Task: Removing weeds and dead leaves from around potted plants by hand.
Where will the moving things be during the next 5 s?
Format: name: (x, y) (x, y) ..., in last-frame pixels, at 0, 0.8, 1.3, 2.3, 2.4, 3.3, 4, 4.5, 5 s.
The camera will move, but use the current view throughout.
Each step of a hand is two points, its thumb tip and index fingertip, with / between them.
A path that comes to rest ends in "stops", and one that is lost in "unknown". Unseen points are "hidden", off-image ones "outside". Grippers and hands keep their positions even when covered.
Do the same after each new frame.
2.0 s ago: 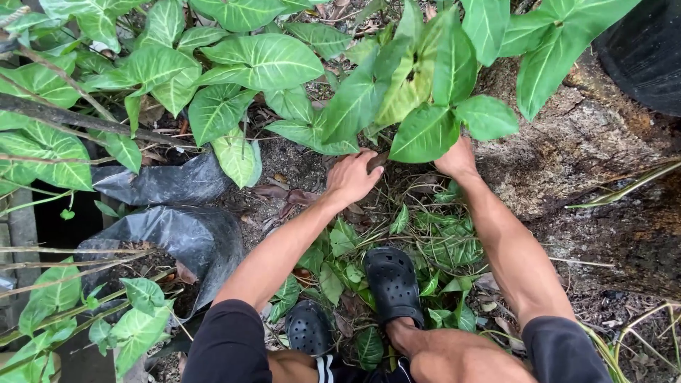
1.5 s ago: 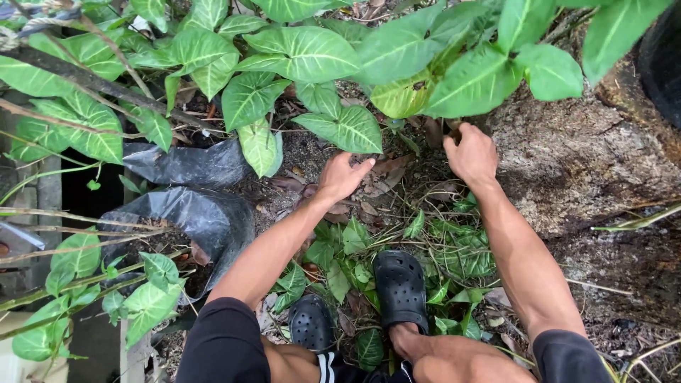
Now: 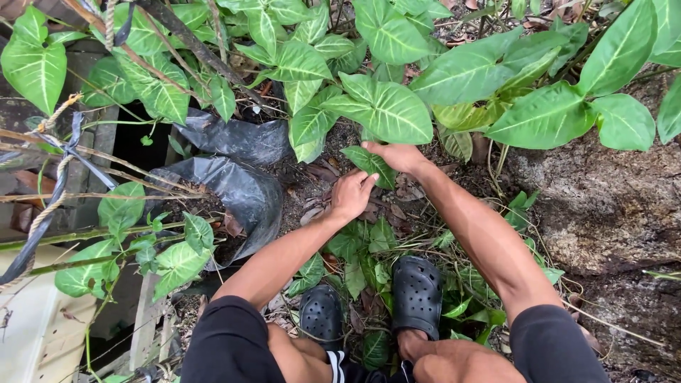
grey-green leaf: (327, 140) (327, 140) (327, 140) (327, 140) (327, 140) hidden (338, 149) (345, 144) (338, 143)
left hand: (377, 182)/(367, 192) (335, 134)/(319, 128) (315, 148)/(293, 139) (328, 163)/(328, 162) (321, 162)/(321, 165) (333, 181)/(336, 180) (334, 149)/(322, 136) (348, 155)/(346, 148) (344, 157)/(342, 150)
right hand: (370, 156)/(380, 144) (409, 107)/(419, 104) (400, 99)/(421, 110) (396, 161)/(400, 160) (388, 163)/(393, 162) (324, 126)/(324, 125) (353, 148)/(351, 143) (355, 135)/(356, 135) (340, 134)/(345, 139)

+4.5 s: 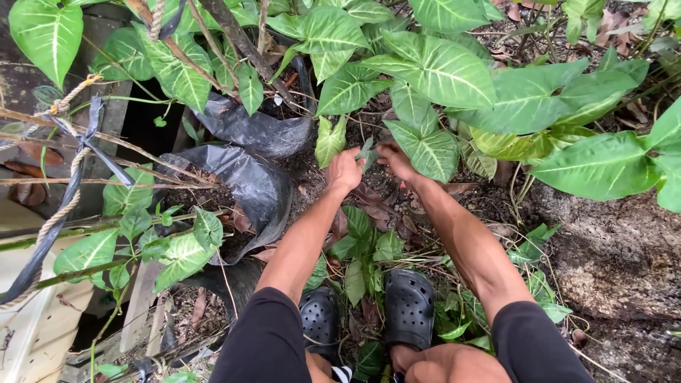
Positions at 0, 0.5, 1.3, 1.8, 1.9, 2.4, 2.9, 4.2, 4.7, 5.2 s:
grey-green leaf: (367, 154) (359, 152) (380, 214) (436, 269) (448, 279) (486, 261) (518, 245) (524, 224) (557, 238) (551, 249)
small pale green leaf: hidden hidden (396, 176) (396, 176) (396, 176) (407, 188) (403, 184) hidden (323, 191) (330, 212)
left hand: (366, 164)/(364, 155) (363, 165)/(361, 158) (382, 207)/(382, 203) (379, 207)/(383, 207) (377, 202)/(381, 199) (409, 211)/(407, 209) (409, 204)/(407, 205) (411, 202)/(425, 205) (384, 208)/(390, 207) (414, 201)/(414, 196)
right hand: (377, 144)/(377, 143) (361, 140)/(364, 145) (386, 186)/(384, 185) (417, 223)/(418, 227) (425, 227)/(429, 238) (456, 219)/(459, 217) (442, 213)/(444, 213) (441, 220)/(449, 220) (469, 216)/(476, 220) (464, 211)/(465, 207)

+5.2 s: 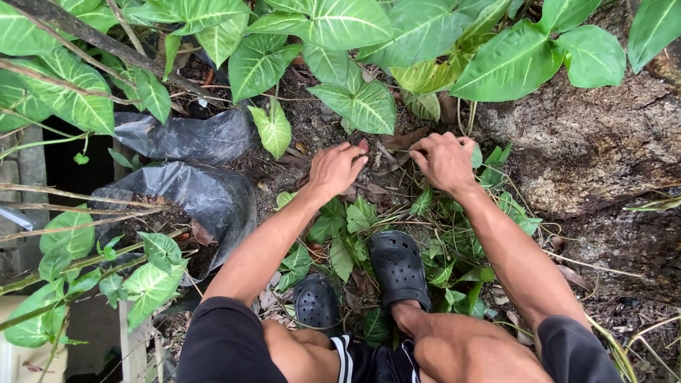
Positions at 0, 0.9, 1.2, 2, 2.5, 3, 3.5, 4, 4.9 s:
left hand: (364, 160)/(364, 156) (369, 181)/(366, 178) (364, 176)/(364, 174) (370, 168)/(375, 158) (427, 121)/(431, 117) (435, 111)/(432, 108) (423, 120)/(423, 118) (432, 135)/(438, 130) (403, 149)/(401, 140)
right hand: (415, 156)/(415, 152) (407, 161)/(409, 159) (412, 161)/(413, 159) (466, 96)/(476, 95) (452, 113)/(451, 115) (456, 117)/(455, 123) (453, 92)/(448, 94) (446, 103)/(443, 104) (468, 114)/(473, 109)

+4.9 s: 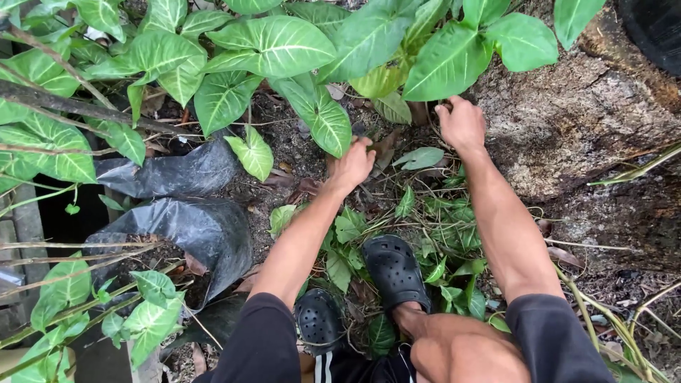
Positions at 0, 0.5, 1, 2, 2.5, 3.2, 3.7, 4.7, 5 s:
dark green arrowhead leaf: hidden hidden hidden (358, 155) (340, 169) stops
left hand: (376, 157)/(374, 148) (374, 148)/(369, 139) (365, 124)/(361, 117) (349, 137)/(343, 131) (327, 147)/(321, 142) (314, 141)/(316, 144) (296, 141)/(288, 137) (313, 125)/(318, 117) (326, 128)/(330, 118)
right hand: (434, 114)/(439, 108) (434, 114)/(438, 111) (413, 110)/(411, 103) (372, 159)/(366, 153) (376, 173)/(374, 168) (381, 172)/(378, 164) (378, 169)/(378, 162) (348, 148)/(356, 143) (356, 138)/(362, 139)

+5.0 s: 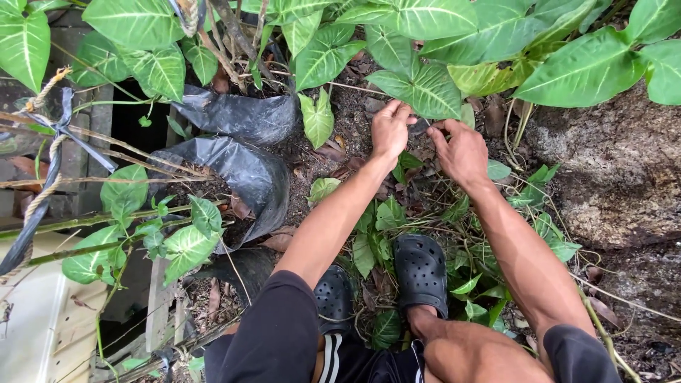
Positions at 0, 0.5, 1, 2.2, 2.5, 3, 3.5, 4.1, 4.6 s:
thin dry twig: (346, 87) (353, 92) (312, 108) hidden hidden hidden (282, 76) (304, 41) (293, 39)
left hand: (406, 113)/(414, 105) (400, 115)/(406, 112) (342, 142)/(348, 143) (291, 104)/(268, 88) (292, 98)/(273, 85) (296, 89)/(294, 83) (278, 84)/(253, 81) (289, 68)/(278, 44) (286, 51)/(288, 59)
right hand: (431, 133)/(435, 135) (432, 137)/(431, 136) (358, 125)/(352, 120) (264, 60)/(248, 35) (251, 39)/(260, 39) (274, 32)/(283, 30) (299, 3)/(308, 0) (325, 40)/(339, 38) (311, 70)/(308, 63)

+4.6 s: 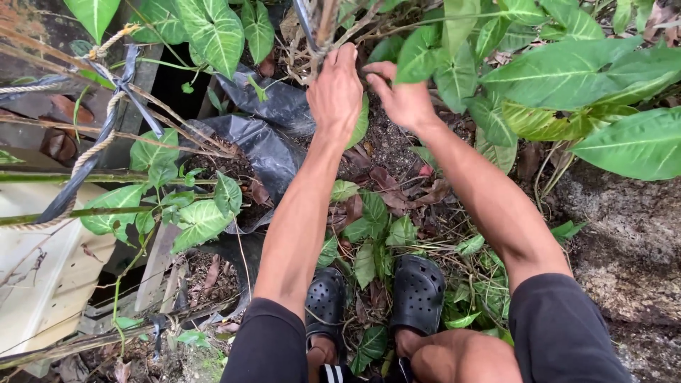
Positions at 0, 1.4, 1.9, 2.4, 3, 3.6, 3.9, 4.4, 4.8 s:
thin dry twig: (362, 45) (346, 58) (344, 56) (347, 76) (351, 99) (437, 157) (470, 181) (462, 170) (468, 155)
left hand: (351, 54)/(349, 62) (344, 71)/(343, 79) (340, 78)/(341, 75) (339, 97)/(344, 72) (286, 101)/(291, 97) (455, 198)/(462, 190) (460, 180)/(456, 175) (418, 164)/(424, 162) (414, 151)/(415, 150)
right hand: (369, 78)/(366, 69) (357, 57)/(342, 58) (371, 37)/(360, 43) (354, 82)/(351, 93) (385, 126)/(388, 130) (477, 183)/(480, 181) (478, 189)/(478, 183) (509, 191)/(508, 179) (503, 182)/(503, 172)

